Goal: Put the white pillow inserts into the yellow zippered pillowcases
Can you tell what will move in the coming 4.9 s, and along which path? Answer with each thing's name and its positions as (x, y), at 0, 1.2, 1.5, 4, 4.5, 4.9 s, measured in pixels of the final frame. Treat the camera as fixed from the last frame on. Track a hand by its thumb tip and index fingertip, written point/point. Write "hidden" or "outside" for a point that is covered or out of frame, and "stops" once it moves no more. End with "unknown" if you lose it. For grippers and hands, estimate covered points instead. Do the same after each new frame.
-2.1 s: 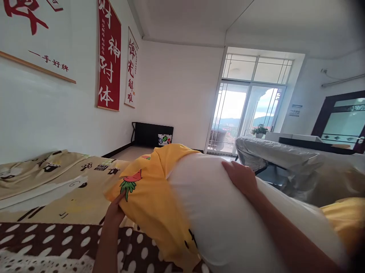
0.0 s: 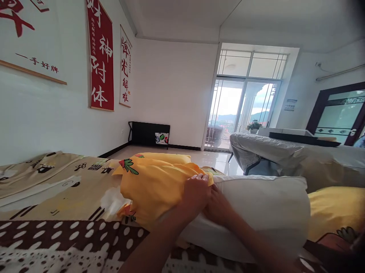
white pillow insert: (240, 215) (234, 230) (239, 229) (213, 212) stops
yellow carrot-print pillowcase: (160, 190) (171, 209) (174, 202) (165, 196) (164, 198) (160, 200)
left hand: (208, 185)/(207, 183) (96, 184)/(89, 172) (104, 175)/(112, 166) unknown
right hand: (197, 199)/(191, 191) (191, 174)/(197, 179) (206, 166)/(212, 173) (137, 173)/(145, 181) (138, 182)/(142, 186) (135, 192)/(146, 188)

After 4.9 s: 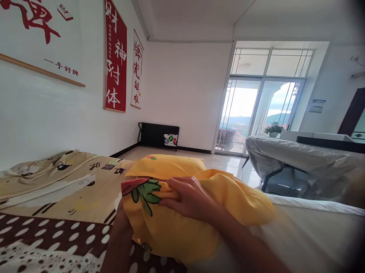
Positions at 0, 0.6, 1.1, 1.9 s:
white pillow insert: (262, 237) (266, 236) (262, 234) (279, 244)
yellow carrot-print pillowcase: (191, 215) (189, 210) (187, 203) (206, 200)
right hand: (160, 202)/(172, 198) (169, 174)/(166, 178) (173, 165)/(171, 168) (214, 139)/(226, 152)

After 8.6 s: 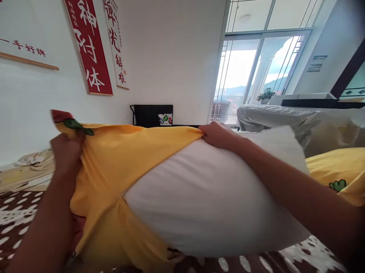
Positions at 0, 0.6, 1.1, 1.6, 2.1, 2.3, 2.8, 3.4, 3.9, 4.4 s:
white pillow insert: (214, 196) (212, 189) (210, 186) (212, 179) (213, 186) (208, 189) (208, 198) (211, 198) (223, 202) (221, 206)
yellow carrot-print pillowcase: (114, 182) (131, 198) (137, 201) (143, 197) (146, 204) (141, 204) (134, 200) (131, 185) (136, 182) (133, 187)
left hand: (83, 127)/(83, 135) (167, 200)/(168, 198) (181, 225)/(178, 220) (191, 193)/(184, 196) (190, 185)/(179, 189) (188, 186)/(177, 188) (182, 185)/(178, 189) (164, 155)/(167, 155) (192, 163)/(195, 161) (167, 173)/(172, 173)
right hand: (203, 136)/(202, 138) (188, 202)/(181, 187) (194, 192)/(182, 190) (182, 190)/(179, 192) (186, 201)/(180, 200) (192, 215)/(189, 216) (185, 162)/(187, 161) (186, 173)/(186, 160) (180, 192)/(179, 180) (185, 181)/(188, 177)

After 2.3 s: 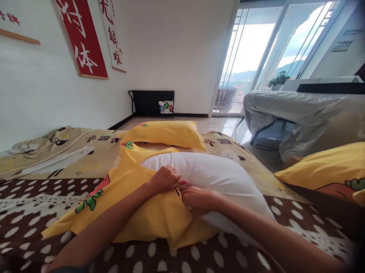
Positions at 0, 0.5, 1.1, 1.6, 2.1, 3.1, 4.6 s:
white pillow insert: (208, 184) (206, 192) (211, 197) (225, 202) (222, 204) (301, 157) (189, 201)
yellow carrot-print pillowcase: (134, 199) (127, 195) (121, 180) (125, 178) (121, 184) (159, 99) (181, 159)
left hand: (185, 180)/(174, 182) (179, 179)/(175, 182) (159, 147)/(163, 147) (191, 157)/(194, 154) (162, 168)/(168, 168) (191, 132)/(192, 132) (152, 157)/(151, 156)
right hand: (189, 211)/(185, 212) (184, 154)/(186, 152) (183, 168)/(185, 154) (175, 190)/(176, 176) (182, 177)/(186, 171) (236, 105)/(227, 118) (231, 198)/(229, 195)

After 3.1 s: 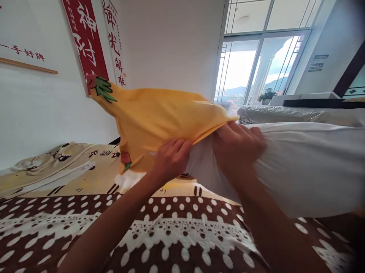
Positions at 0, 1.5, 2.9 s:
white pillow insert: (268, 167) (191, 216) (182, 197)
yellow carrot-print pillowcase: (160, 121) (181, 172) (180, 165)
left hand: (187, 148)/(188, 147) (153, 170)/(152, 169) (131, 177)/(133, 182)
right hand: (221, 126)/(216, 135) (231, 211)/(229, 208) (230, 183)/(224, 188)

